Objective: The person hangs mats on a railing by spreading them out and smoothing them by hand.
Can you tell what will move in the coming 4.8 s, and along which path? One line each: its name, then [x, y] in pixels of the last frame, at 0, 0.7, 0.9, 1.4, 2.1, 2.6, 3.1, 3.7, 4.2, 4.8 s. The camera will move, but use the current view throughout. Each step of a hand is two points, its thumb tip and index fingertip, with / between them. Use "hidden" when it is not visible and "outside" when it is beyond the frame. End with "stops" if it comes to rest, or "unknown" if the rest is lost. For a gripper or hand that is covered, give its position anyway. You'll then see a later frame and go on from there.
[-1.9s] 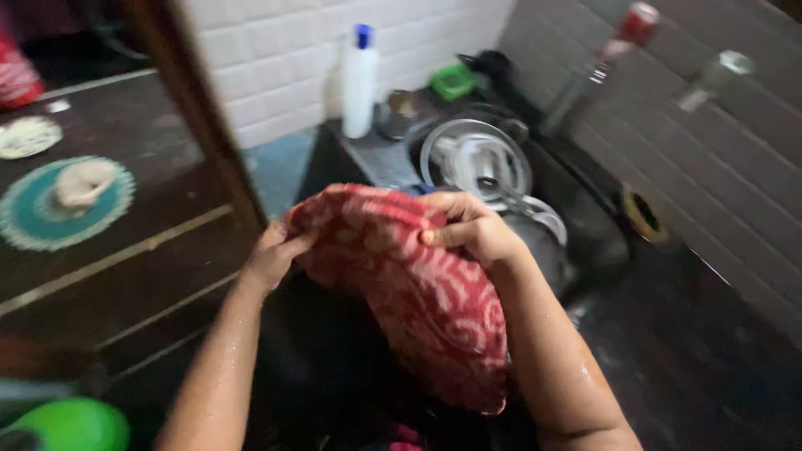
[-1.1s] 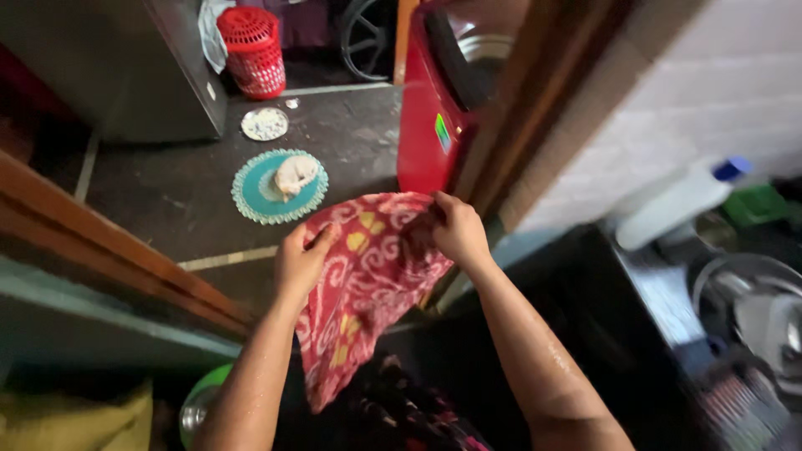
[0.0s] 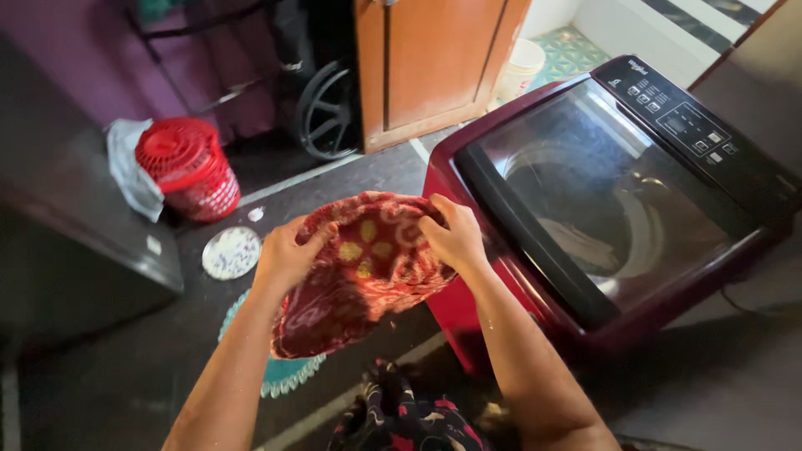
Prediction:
red floral oval mat: [357, 269] [378, 78] [393, 48] outside outside outside outside outside outside outside
left hand: [332, 227]/[323, 223] [362, 36]/[360, 40] outside/[389, 0] outside outside outside outside outside outside outside
right hand: [426, 222]/[431, 207] [429, 52]/[434, 55] [448, 28]/[454, 33] outside outside outside outside outside outside outside

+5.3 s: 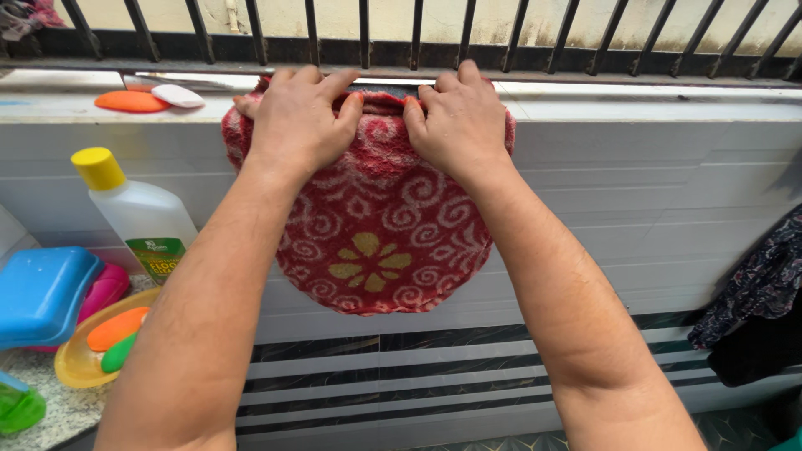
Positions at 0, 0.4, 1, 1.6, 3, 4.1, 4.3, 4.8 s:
red floral oval mat: [378, 200] [375, 199] [376, 197] [375, 192] [339, 193] [360, 192] stops
orange soap bar: [129, 101] [129, 101] [129, 101] [129, 101] [129, 101] [129, 101] [115, 101] [90, 102]
left hand: [357, 98]/[350, 72] [355, 118]/[343, 83] [370, 103]/[350, 77] [365, 105]/[348, 79] [304, 105]/[292, 89] [344, 126]/[329, 97] [244, 89]/[232, 93] [186, 105]/[188, 93]
right hand: [413, 104]/[430, 102] [407, 105]/[425, 92] [375, 104]/[376, 86] [384, 100]/[388, 87] [372, 123]/[383, 88] [387, 133]/[393, 95] [382, 136]/[387, 99] [379, 137]/[389, 100]

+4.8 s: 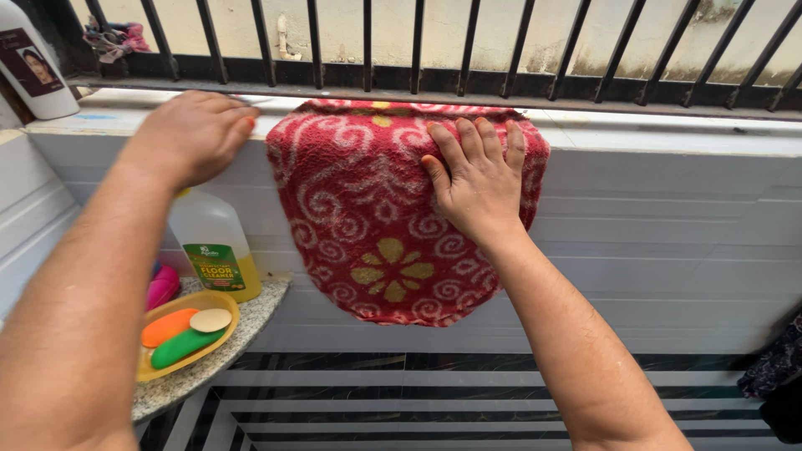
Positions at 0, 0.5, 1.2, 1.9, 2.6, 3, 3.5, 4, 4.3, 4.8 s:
orange soap bar: [167, 119] [146, 119] [175, 122] [175, 122] hidden hidden hidden hidden hidden hidden
left hand: [249, 123]/[250, 112] [253, 151]/[251, 106] [352, 169]/[347, 119] [350, 116]/[323, 126] [552, 332]/[580, 296] outside outside unknown
right hand: [427, 158]/[438, 124] [427, 158]/[437, 123] [439, 183]/[456, 143] [425, 145]/[447, 120] [554, 335]/[577, 299] outside outside unknown

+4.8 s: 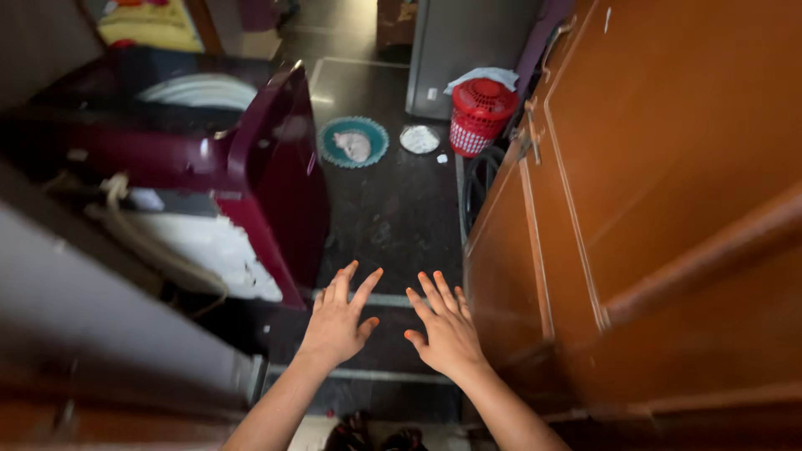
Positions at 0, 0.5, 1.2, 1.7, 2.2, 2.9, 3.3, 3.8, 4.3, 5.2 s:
left hand: [374, 322]/[377, 268] [371, 173]/[372, 139] [341, 38]/[339, 39] outside [244, 1]/outside outside outside outside outside outside
right hand: [408, 336]/[410, 290] [393, 177]/[398, 153] [348, 32]/[347, 30] outside outside outside outside outside outside outside

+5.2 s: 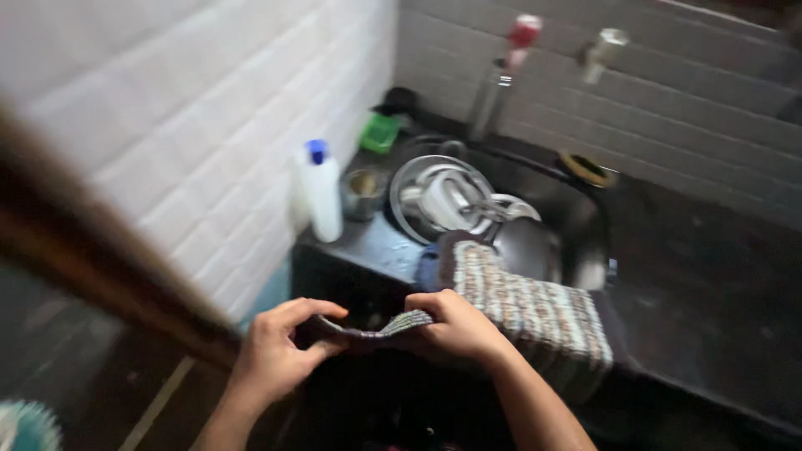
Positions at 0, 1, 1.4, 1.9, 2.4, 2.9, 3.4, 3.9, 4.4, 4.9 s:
striped multicolour woven mat: [373, 333] outside outside outside outside outside outside outside outside outside
left hand: [341, 351]/[341, 306] outside outside outside outside outside outside outside outside outside
right hand: [410, 329]/[413, 323] outside outside outside outside outside outside outside outside outside

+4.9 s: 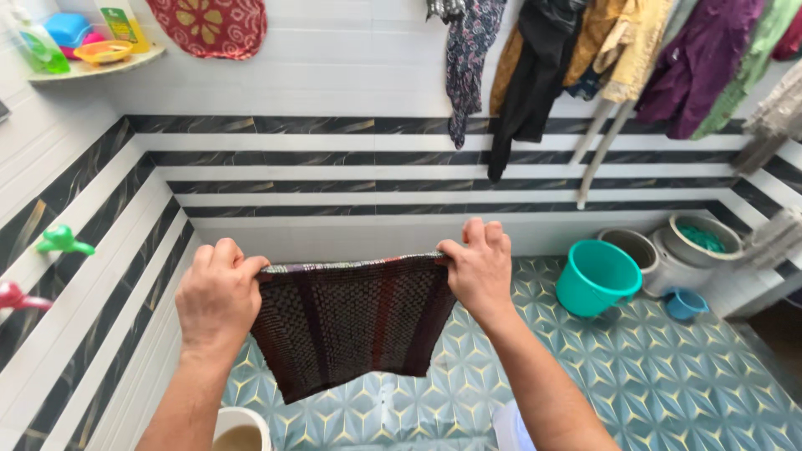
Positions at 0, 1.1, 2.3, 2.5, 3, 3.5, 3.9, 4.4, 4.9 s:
striped multicolour woven mat: [351, 319] [326, 4] outside outside outside outside outside stops
left hand: [255, 271]/[264, 268] outside outside outside outside outside outside outside outside
right hand: [447, 256]/[441, 248] outside outside outside outside outside outside outside outside

